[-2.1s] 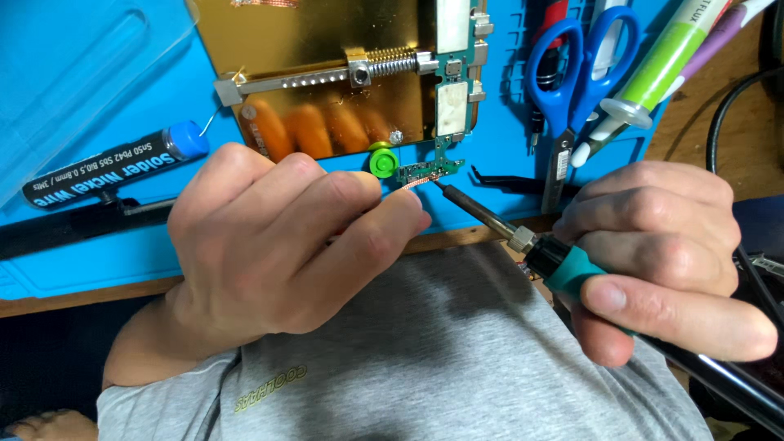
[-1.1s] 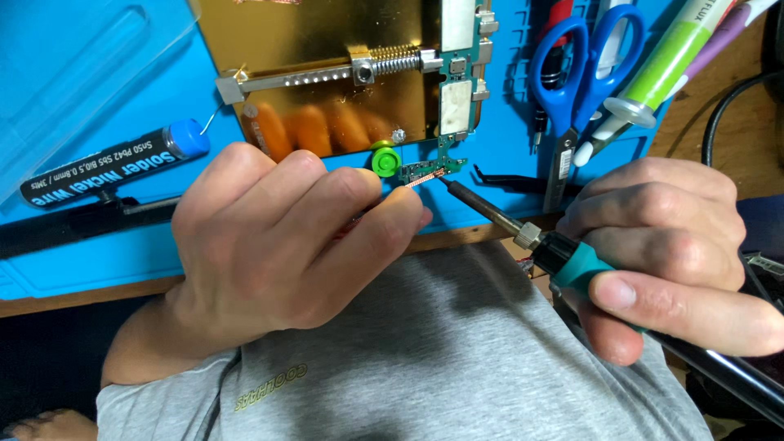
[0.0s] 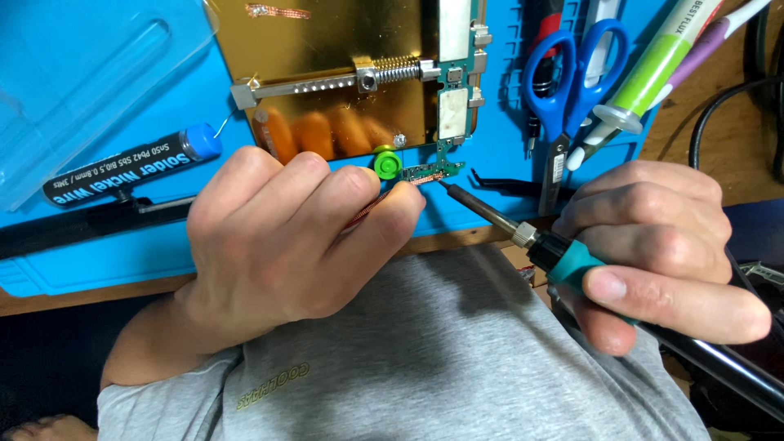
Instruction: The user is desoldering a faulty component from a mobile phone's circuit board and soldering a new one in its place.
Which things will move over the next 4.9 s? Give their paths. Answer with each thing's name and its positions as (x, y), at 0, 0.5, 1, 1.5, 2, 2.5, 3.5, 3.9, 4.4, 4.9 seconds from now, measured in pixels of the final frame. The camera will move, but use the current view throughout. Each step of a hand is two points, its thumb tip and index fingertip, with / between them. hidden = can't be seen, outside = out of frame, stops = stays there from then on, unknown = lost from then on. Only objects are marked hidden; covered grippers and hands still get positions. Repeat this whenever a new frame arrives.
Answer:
soldering iron with teal grip: (573, 267) (572, 267) (573, 270) (571, 270) (569, 269) (570, 270) (568, 270) (571, 269) (636, 282) (657, 282)
spool of copper desoldering wick: (414, 183) (416, 183) (413, 189) (414, 188) (413, 190) (416, 190) (414, 189) (416, 187) (384, 202) (343, 231)
left hand: (414, 183)/(394, 194) (425, 204)/(403, 198) (390, 193)/(393, 216) (413, 207)/(398, 214) (395, 209)/(404, 212) (396, 205)/(402, 213) (392, 206)/(406, 212) (408, 204)/(404, 204) (345, 211)/(382, 216) (295, 215)/(323, 253)
right hand: (616, 354)/(631, 284) (611, 354)/(627, 283) (611, 354)/(631, 286) (610, 356)/(625, 286) (610, 355)/(625, 285) (611, 359)/(626, 289) (608, 354)/(623, 287) (613, 355)/(627, 289) (691, 379)/(623, 278) (726, 391)/(657, 292)

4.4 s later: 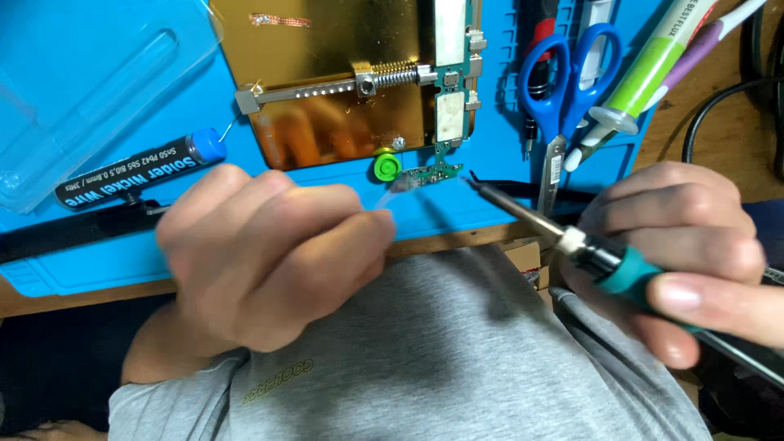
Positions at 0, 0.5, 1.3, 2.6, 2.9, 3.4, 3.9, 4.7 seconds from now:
soldering iron with teal grip: (635, 277) (656, 277) (700, 265) (655, 314) (662, 313) outside outside outside
spool of copper desoldering wick: (385, 200) (345, 228) (302, 227) (281, 258) (227, 259) (236, 275) stops
tin of brass wool tip cleaner: hidden hidden hidden outside outside outside outside (305, 347)
left hand: (346, 208)/(382, 212) (298, 212)/(325, 250) (345, 243)/(331, 217) (330, 267)/(321, 242) (261, 244)/(252, 225) unknown
right hand: (688, 372)/(623, 273) (725, 384)/(656, 286) (755, 347)/(689, 269) (631, 376)/(623, 335) (613, 321)/(694, 334) (781, 376)/outside outside outside/(562, 436)

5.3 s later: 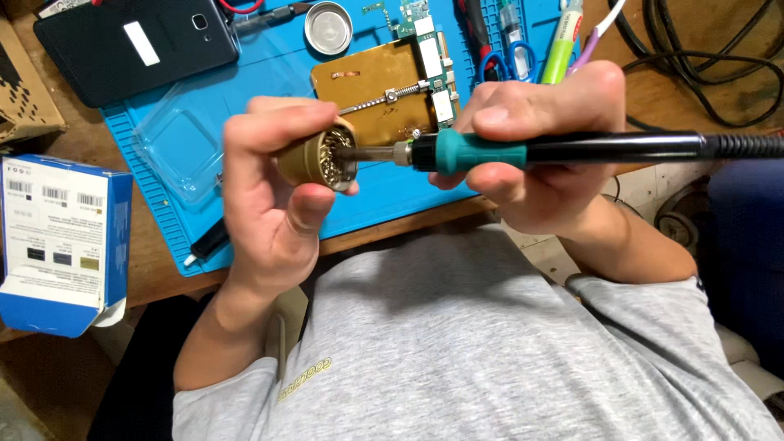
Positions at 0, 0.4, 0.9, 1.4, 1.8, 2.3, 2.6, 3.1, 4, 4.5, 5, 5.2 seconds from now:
soldering iron with teal grip: (480, 152) (488, 163) (480, 165) (478, 157) (486, 159) (518, 154) (484, 167) (482, 164) (560, 103) (666, 99) (706, 102) (701, 103)
tin of brass wool tip cleaner: (320, 158) (327, 155) (339, 165) (341, 154) (342, 163) (349, 155) (339, 151) (340, 163) (348, 136) (261, 72) hidden hidden
left hand: (313, 196)/(319, 119) (318, 193)/(315, 118) (328, 195)/(341, 129) (339, 186)/(327, 126) (312, 184)/(347, 126) (329, 184)/(342, 120) (321, 180)/(330, 114) (320, 188)/(341, 126) (373, 159)/(320, 130) (278, 99)/outside unknown
right hand: (485, 175)/(474, 117) (490, 195)/(486, 150) (467, 184)/(471, 136) (466, 182)/(484, 122) (481, 176)/(484, 128) (519, 164)/(535, 123) (471, 194)/(474, 154) (470, 182)/(473, 141) (580, 100)/(572, 77) (670, 126)/(685, 100) (726, 129)/(736, 89) (722, 136)/(718, 91)

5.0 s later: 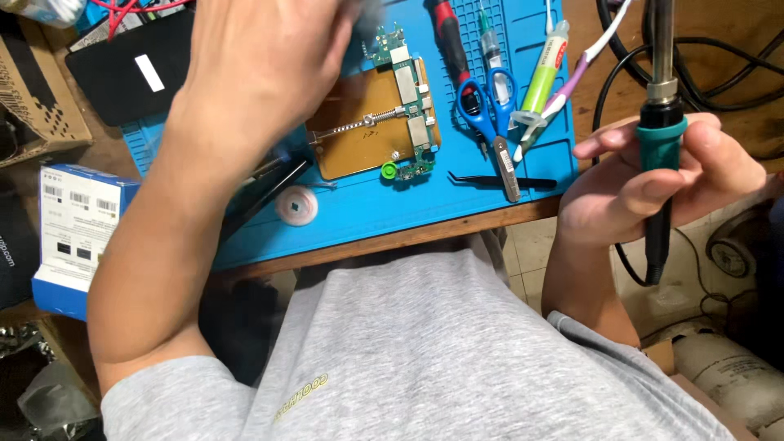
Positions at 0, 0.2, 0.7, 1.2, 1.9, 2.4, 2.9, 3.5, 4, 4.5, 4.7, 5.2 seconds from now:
soldering iron with teal grip: (662, 147) (660, 147) (654, 143) (651, 142) (478, 146) (469, 129) (478, 124) (468, 134) (469, 133) (475, 133) (474, 134) (473, 155)
right hand: (676, 178)/(696, 134) (676, 184)/(681, 134) (659, 197)/(671, 136) (652, 191)/(666, 140) (443, 155)/(439, 166) (412, 167)/(433, 150) (415, 173)/(442, 144) (415, 169)/(430, 155) (415, 173)/(432, 154) (421, 161)/(439, 154) (423, 161)/(438, 157) (437, 171)/(434, 176)

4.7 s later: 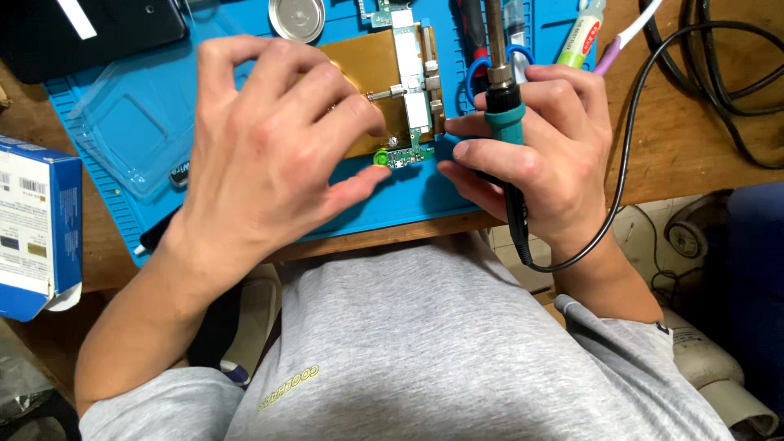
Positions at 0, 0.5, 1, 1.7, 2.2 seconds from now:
soldering iron with teal grip: (506, 125) (505, 152) (695, 93) outside outside
green phone circuit board: (413, 86) (415, 95) (435, 105) (465, 109) (411, 110)
left hand: (388, 167)/(362, 122) (420, 156)/(394, 159) (435, 158)/(385, 68) (413, 154)/(397, 137) (346, 139)/(349, 133)
right hand: (439, 152)/(461, 150) (459, 167)/(456, 174) (530, 135)/(618, 150) (564, 53)/outside (538, 68)/(646, 29)

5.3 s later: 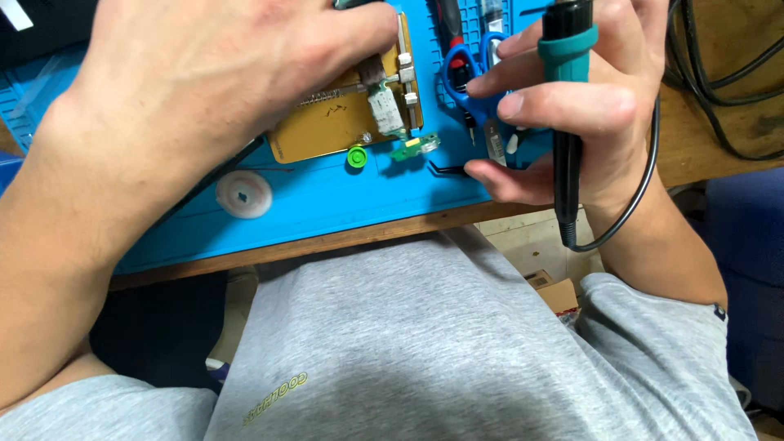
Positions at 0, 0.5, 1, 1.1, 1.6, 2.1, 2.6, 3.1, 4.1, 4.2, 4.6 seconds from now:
soldering iron with teal grip: (567, 59) (485, 104) (494, 89) (487, 93) (471, 104) (476, 96) (478, 99) (473, 99) (465, 105) (465, 105) (467, 98)
gold circuit board holder with spring clamp: (336, 108) (336, 108) (336, 108) (336, 108) (338, 104) (338, 96) (333, 98) (334, 94) (339, 96) (338, 95) (329, 84)
right hand: (463, 165)/(510, 110) (424, 169)/(446, 142) (420, 158)/(448, 126) (419, 153)/(443, 129) (426, 145)/(432, 139) (427, 133)/(439, 137) (424, 131)/(449, 144) (426, 141)/(440, 139) (424, 147)/(433, 139) (422, 147)/(435, 141) (418, 154)/(427, 132)

